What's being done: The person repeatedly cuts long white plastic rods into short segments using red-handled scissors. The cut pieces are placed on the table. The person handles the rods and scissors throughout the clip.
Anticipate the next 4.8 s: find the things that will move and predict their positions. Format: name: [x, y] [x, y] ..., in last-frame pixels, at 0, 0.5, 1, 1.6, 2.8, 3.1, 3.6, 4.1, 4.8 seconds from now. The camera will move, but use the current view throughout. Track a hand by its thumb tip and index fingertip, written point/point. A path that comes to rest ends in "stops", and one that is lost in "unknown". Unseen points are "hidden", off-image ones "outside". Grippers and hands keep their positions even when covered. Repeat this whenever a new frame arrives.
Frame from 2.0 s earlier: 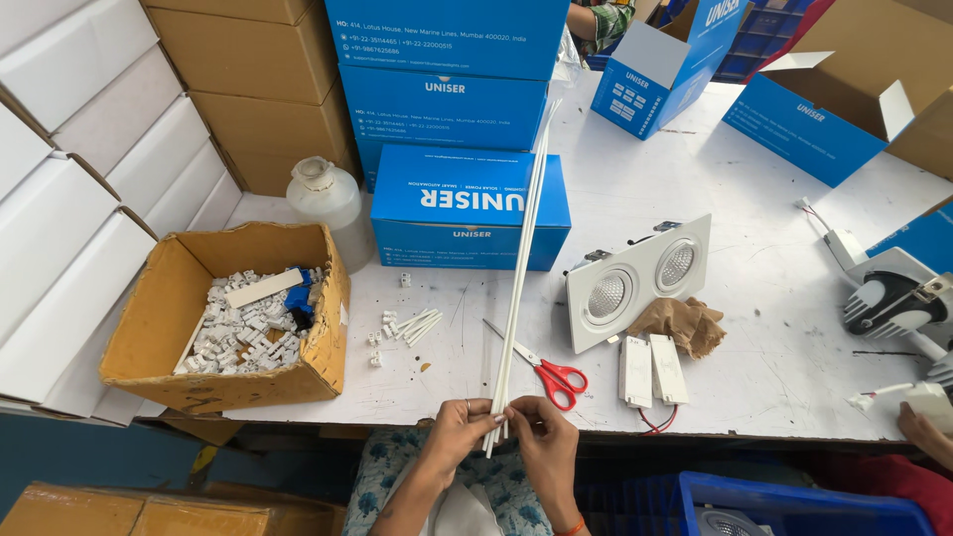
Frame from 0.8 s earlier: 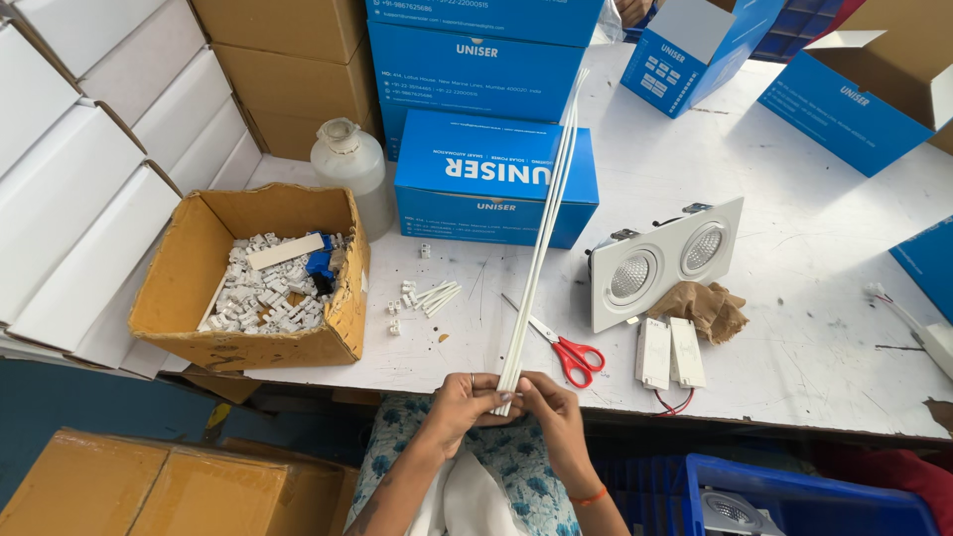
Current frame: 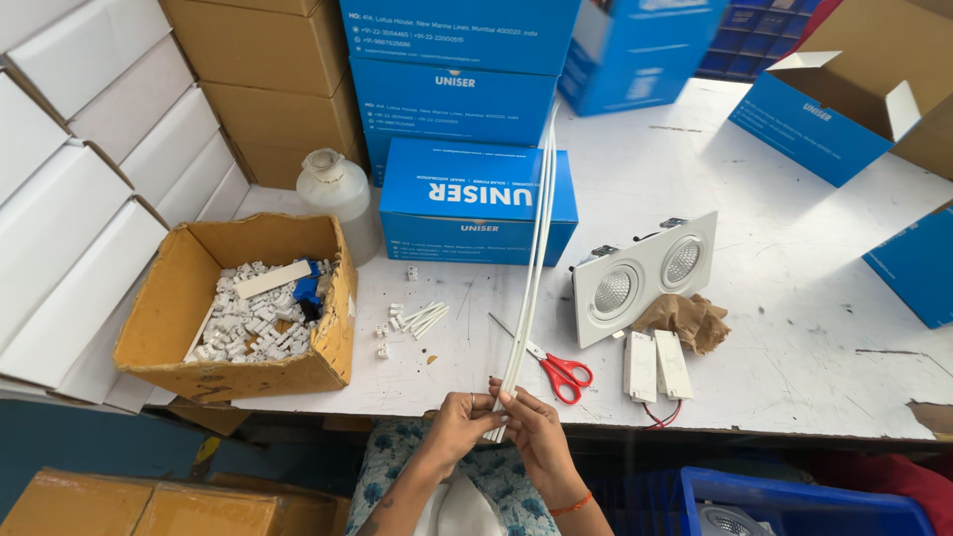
red-handled scissors: [545, 360] [546, 360] [561, 376] [601, 407] [530, 418] [528, 416] [532, 411] [573, 367] [592, 352]
bundle of long white plastic rods: [535, 268] [524, 275] [516, 278] [521, 273] [521, 286] [520, 285] [514, 273] [527, 251] [527, 251]
left hand: [506, 414]/[511, 414] [501, 412]/[506, 410] [492, 408]/[497, 407] [494, 406]/[499, 406] [489, 427]/[492, 427] [488, 426]/[492, 425] [485, 415]/[487, 416] [429, 337]/[421, 325] [427, 289]/[429, 287]
right hand: [504, 394]/[490, 387] [560, 377]/[563, 366] [586, 398]/[594, 400] [609, 450]/[613, 451] [554, 458]/[573, 443] [553, 457]/[571, 440] [554, 448]/[572, 441] [589, 395]/[593, 394] [611, 385]/[618, 380]

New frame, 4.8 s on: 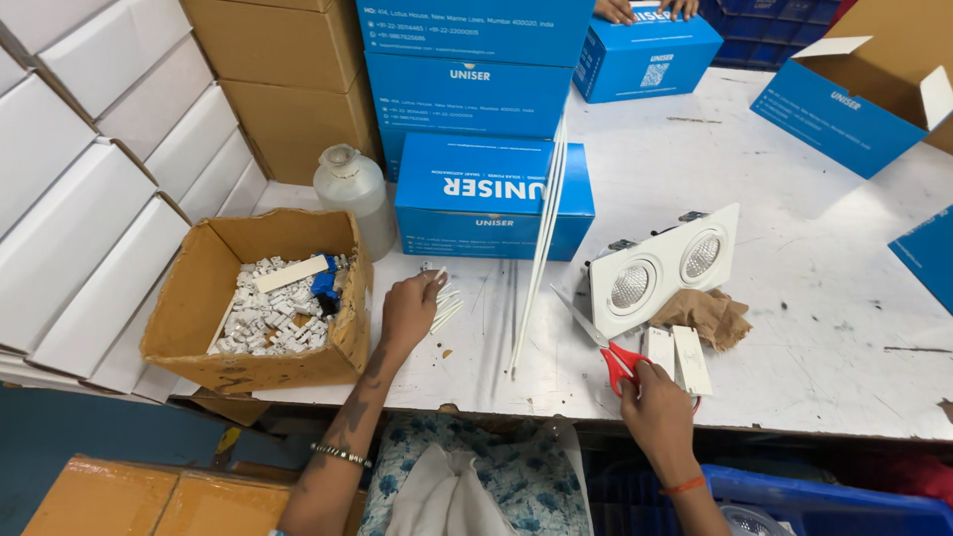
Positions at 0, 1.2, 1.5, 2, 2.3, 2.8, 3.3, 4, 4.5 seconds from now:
red-handled scissors: [608, 347] [588, 358] stops
bundle of long white plastic rods: [542, 246] [544, 250] [544, 250] [545, 255] [543, 253] [542, 249] [548, 255] [548, 278] [542, 276]
single short white rod piece: [439, 274] [500, 310] [493, 311] [572, 321] [543, 358] [536, 371] hidden hidden hidden
left hand: [442, 282]/[443, 280] [510, 316]/[524, 304] [498, 316]/[506, 297] [527, 345]/[522, 337] [531, 353]/[537, 357] [532, 357]/[540, 360] [532, 384]/[541, 388] [531, 417]/[540, 420] [524, 411]/[530, 413]
right hand: [626, 381]/[633, 375] [545, 344]/[547, 334] [506, 332]/[507, 322] [563, 338]/[563, 333] [542, 366]/[544, 359] [535, 378]/[538, 367] [525, 415]/[542, 365] [531, 397]/[517, 398] [523, 388]/[512, 389]

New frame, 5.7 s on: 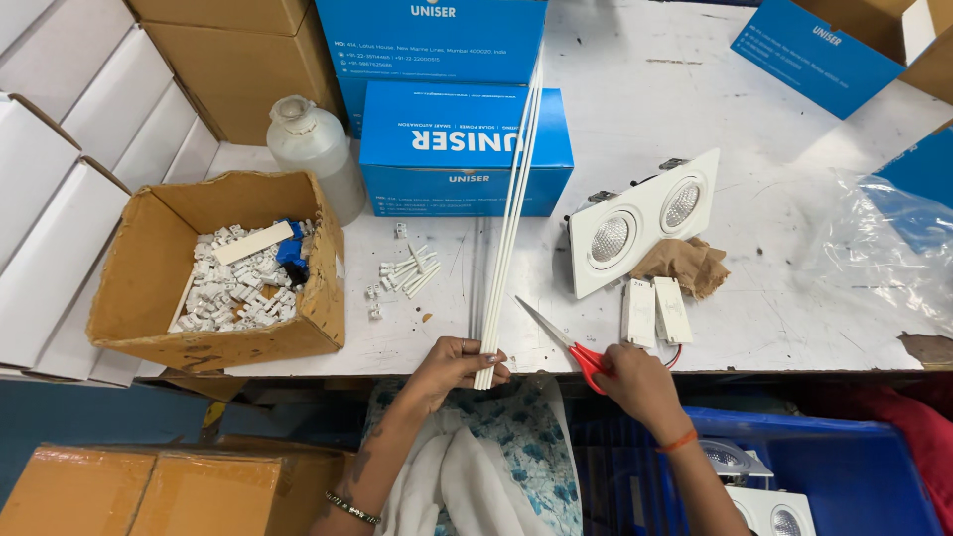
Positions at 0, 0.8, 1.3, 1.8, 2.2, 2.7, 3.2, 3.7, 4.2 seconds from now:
red-handled scissors: [573, 348] [569, 357] [531, 365] [528, 365] [531, 364] [542, 361] [576, 300] [563, 305] [563, 301]
bundle of long white plastic rods: [511, 220] [509, 218] [515, 238] [513, 238] [511, 231] [517, 197] stops
bunch of short white rod pieces: hidden hidden hidden hidden hidden [465, 371] [411, 248] [414, 250] [408, 259]
left hand: [495, 355]/[502, 359] [483, 353]/[491, 353] [482, 375]/[489, 375] [484, 374]/[489, 376] [482, 369]/[486, 371] [476, 371]/[479, 372] [407, 254]/[407, 250] [413, 239]/[404, 242] [475, 281]/[477, 272]
right hand: [598, 376]/[612, 368] [576, 393]/[576, 394] [557, 409]/[570, 388] [552, 405]/[569, 394] [554, 400]/[578, 394] [568, 391]/[574, 394] [598, 331]/[614, 332] [592, 327]/[599, 326] [588, 312]/[594, 318]

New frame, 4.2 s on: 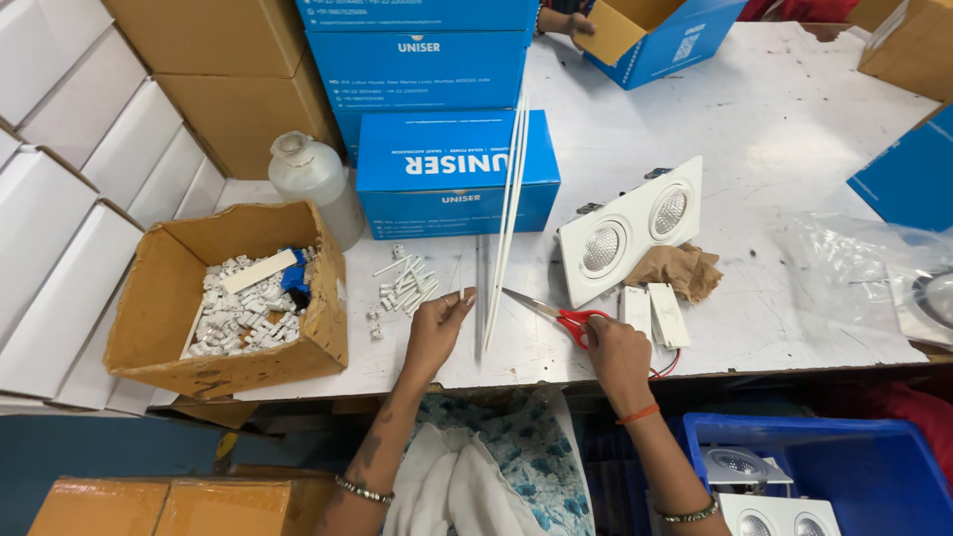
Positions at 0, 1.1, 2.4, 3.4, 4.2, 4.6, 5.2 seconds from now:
red-handled scissors: [561, 316] [544, 322] [544, 322] [544, 322] [551, 324] [570, 353] [583, 376]
bundle of long white plastic rods: [508, 220] [508, 220] [514, 231] [500, 253] [497, 242] [495, 238] [493, 235]
single short white rod piece: [463, 295] [546, 332] [511, 360] hidden hidden hidden hidden
left hand: [473, 300]/[475, 292] [484, 317]/[455, 280] [509, 342]/[518, 341] [497, 398]/[505, 399] [494, 382]/[502, 382] [492, 380]/[498, 380] [484, 376]/[489, 379]
right hand: [586, 326]/[593, 331] [539, 351]/[538, 339] [512, 364]/[514, 358] [494, 365]/[481, 372] [574, 346]/[581, 336] [595, 379]/[605, 375] [609, 402]/[616, 396]

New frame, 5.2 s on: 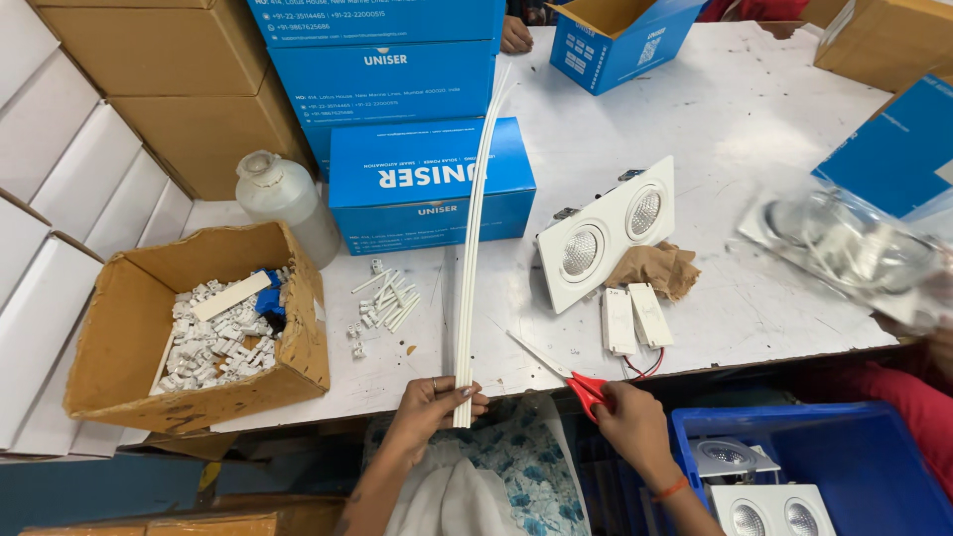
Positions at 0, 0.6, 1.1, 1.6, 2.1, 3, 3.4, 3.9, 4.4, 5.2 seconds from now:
red-handled scissors: [570, 380] [541, 412] [528, 399] [521, 391] [522, 384] [515, 386] [570, 329] [588, 376] [601, 398] [534, 328]
bundle of long white plastic rods: [472, 246] [483, 253] [496, 263] [490, 255] [482, 244] [483, 225] [483, 225] [483, 225] [483, 225] [479, 198]
bunch of short white rod pieces: hidden hidden hidden hidden hidden [454, 409] [384, 312] [379, 290] [394, 297] [394, 297]
left hand: [471, 388]/[477, 390] [475, 395]/[482, 395] [483, 409]/[491, 410] [481, 406]/[488, 407] [474, 394]/[480, 396] [473, 401]/[479, 402] [391, 314]/[389, 306] [359, 285]/[366, 280] [379, 255]/[385, 259] [469, 307]/[470, 312]
right hand: [598, 404]/[604, 398] [554, 465]/[553, 439] [556, 441]/[573, 417] [549, 431]/[567, 408] [549, 422]/[562, 407] [539, 423]/[566, 407] [581, 360]/[583, 348] [625, 390]/[626, 377] [643, 395]/[639, 380] [558, 363]/[563, 347]

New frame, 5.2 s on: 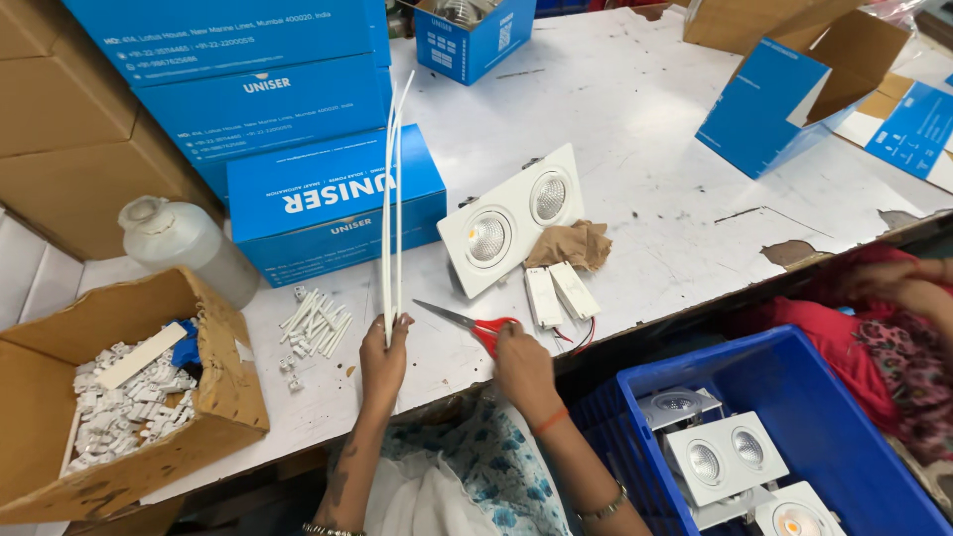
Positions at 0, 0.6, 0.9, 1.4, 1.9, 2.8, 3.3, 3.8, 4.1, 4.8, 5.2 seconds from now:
red-handled scissors: [475, 326] [451, 325] [453, 331] stops
bundle of long white plastic rods: [392, 208] [379, 218] [381, 235] [381, 235] [390, 252] [408, 258] [410, 252] [419, 259] [420, 264] [411, 263] [420, 259]
single short white rod piece: hidden hidden hidden [456, 358] [452, 357] [452, 383] [456, 392] [458, 404] hidden hidden hidden
left hand: [406, 318]/[409, 323] [360, 336]/[340, 324] [337, 345]/[308, 324] [441, 363]/[405, 328] [403, 351]/[410, 345] [443, 365]/[447, 359] [448, 371]/[455, 366] [456, 406]/[463, 400] [456, 414]/[466, 410] [455, 416]/[464, 411] [455, 409]/[459, 398]
right hand: [503, 355]/[506, 339] [487, 335]/[482, 324] [480, 339]/[485, 335] [458, 347]/[447, 349] [449, 367]/[443, 354] [440, 449]/[455, 374] [445, 430]/[460, 357] [464, 381]/[453, 378] [454, 391]/[439, 398] [445, 394]/[439, 401] [442, 389]/[435, 394]

